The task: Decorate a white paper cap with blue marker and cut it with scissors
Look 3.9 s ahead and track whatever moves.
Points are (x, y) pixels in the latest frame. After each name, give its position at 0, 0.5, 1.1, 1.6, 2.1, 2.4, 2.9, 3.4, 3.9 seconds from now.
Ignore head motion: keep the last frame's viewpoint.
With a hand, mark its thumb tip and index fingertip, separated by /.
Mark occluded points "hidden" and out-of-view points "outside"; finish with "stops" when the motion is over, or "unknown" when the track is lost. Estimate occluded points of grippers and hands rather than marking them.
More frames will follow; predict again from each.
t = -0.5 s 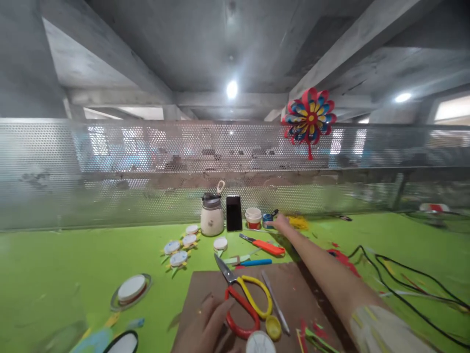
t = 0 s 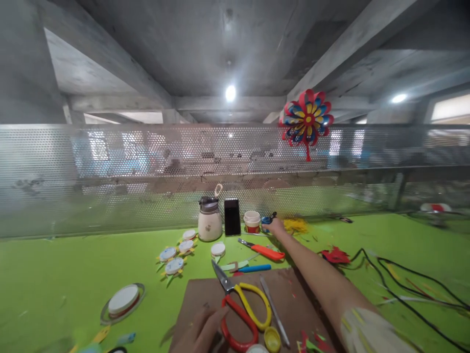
small blue paint jar: (273, 226) (278, 229) (292, 297) (296, 304) stops
blue and black marker: (281, 218) (287, 220) (308, 285) (314, 289) (322, 282) (326, 292) (297, 327) (298, 343) outside
white paper cap with drawn pattern: (257, 350) (257, 350) (257, 350) outside outside outside outside outside outside

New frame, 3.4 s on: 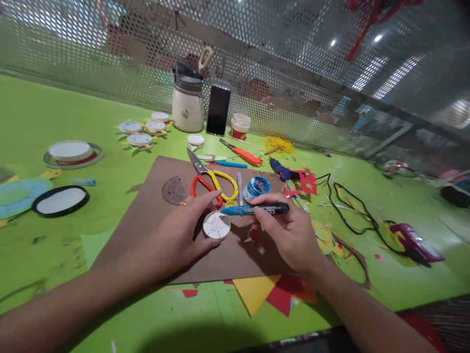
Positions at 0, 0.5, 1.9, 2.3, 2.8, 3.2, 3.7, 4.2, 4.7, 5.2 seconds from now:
blue and black marker: (255, 210) (245, 219) (246, 219) (245, 221) (244, 227) (247, 224) (246, 224) (249, 223) (248, 224) (250, 221)
right hand: (254, 213)/(252, 207) (244, 227)/(241, 214) (246, 225)/(241, 215) (245, 227)/(241, 216) (245, 235)/(237, 225) (248, 233)/(242, 223) (247, 232)/(241, 224) (251, 230)/(245, 224) (248, 229)/(243, 222) (251, 226)/(246, 219)

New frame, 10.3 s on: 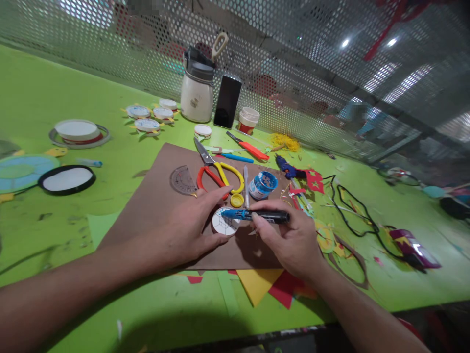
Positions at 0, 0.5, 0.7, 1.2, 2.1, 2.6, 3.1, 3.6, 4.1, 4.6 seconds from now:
right hand: (254, 219)/(250, 212) (258, 215)/(255, 209) (257, 215)/(254, 209) (259, 214)/(256, 208) (260, 213)/(258, 208) (262, 211)/(259, 208) (258, 215)/(255, 210) (255, 219)/(251, 211) stops

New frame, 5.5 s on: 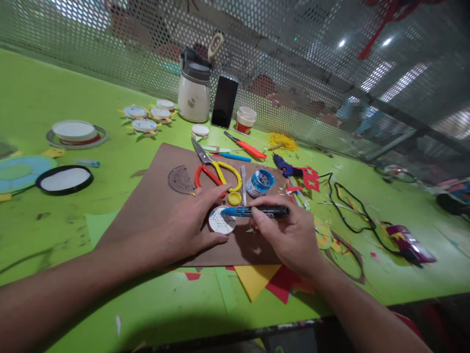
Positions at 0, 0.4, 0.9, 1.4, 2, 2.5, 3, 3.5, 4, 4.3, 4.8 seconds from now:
blue and black marker: (255, 212) (260, 208) (288, 182) (312, 139) (279, 170) (308, 161) (294, 177) (262, 199) (253, 205) stops
left hand: (225, 231)/(231, 193) (225, 233)/(231, 192) (216, 229)/(224, 193) (217, 221)/(222, 189) (218, 225)/(219, 190) (219, 224)/(222, 191) (221, 228)/(225, 187) (227, 235)/(228, 190) (224, 231)/(229, 187) stops
right hand: (253, 214)/(250, 209) (259, 210)/(256, 205) (293, 181)/(285, 176) (321, 126)/(314, 141) (270, 171)/(268, 171) (320, 150)/(309, 162) (307, 164)/(298, 176) (265, 194)/(259, 197) (252, 202)/(251, 203) (248, 205)/(248, 203) (249, 205)/(248, 204)

